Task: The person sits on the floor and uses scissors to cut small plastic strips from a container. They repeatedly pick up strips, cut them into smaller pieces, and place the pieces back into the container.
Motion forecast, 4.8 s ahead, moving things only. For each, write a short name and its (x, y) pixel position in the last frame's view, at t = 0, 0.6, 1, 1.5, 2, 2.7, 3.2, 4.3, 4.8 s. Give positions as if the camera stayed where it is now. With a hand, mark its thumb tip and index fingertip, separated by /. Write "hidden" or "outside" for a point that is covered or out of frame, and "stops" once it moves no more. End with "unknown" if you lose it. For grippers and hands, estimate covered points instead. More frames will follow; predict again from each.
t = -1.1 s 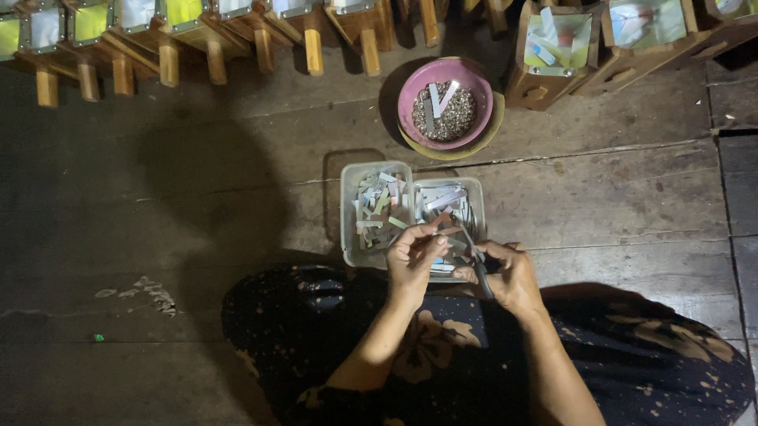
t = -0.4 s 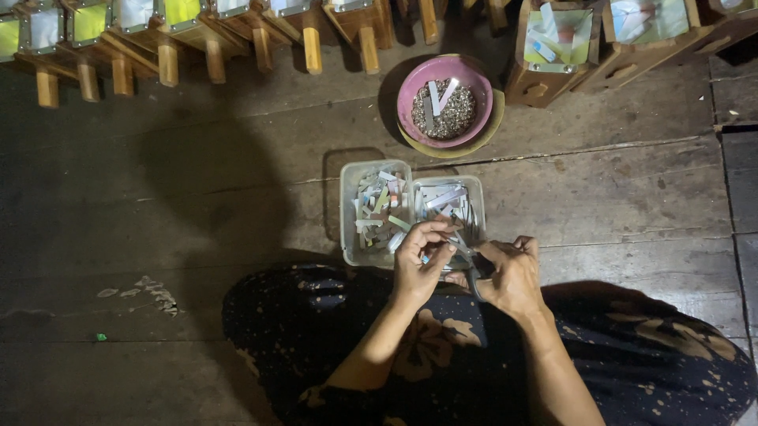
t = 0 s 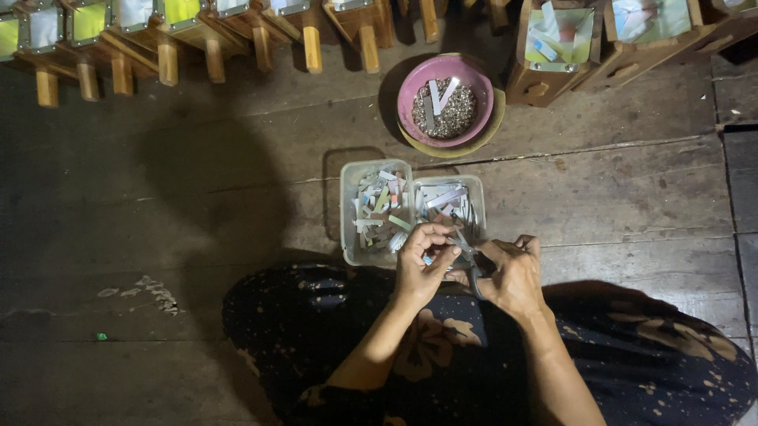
dark-handled metal scissors: (470, 257) (474, 254) (470, 257) (470, 258) (471, 259) (505, 248) (501, 247) (467, 257) (468, 257)
left hand: (459, 249)/(450, 233) (458, 246)/(445, 232) (456, 245)/(443, 229) (456, 252)/(446, 235) (454, 250)/(442, 235) (447, 253)/(447, 251) (454, 255)/(453, 253) (457, 248)/(450, 232) (458, 250)/(449, 235)
right hand: (476, 274)/(474, 253) (475, 277)/(473, 257) (482, 283)/(474, 261) (481, 279)/(470, 256) (480, 279)/(477, 265) (476, 256)/(493, 240) (478, 261)/(494, 246) (477, 279)/(475, 266) (479, 279)/(474, 263)

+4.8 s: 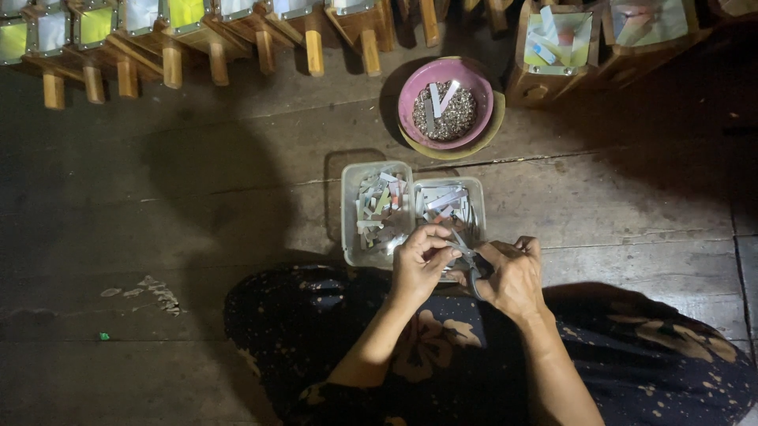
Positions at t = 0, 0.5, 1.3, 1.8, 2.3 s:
left hand: (460, 249)/(451, 234) (460, 247)/(448, 232) (453, 250)/(445, 231) (452, 254)/(444, 233) (445, 242)/(432, 227)

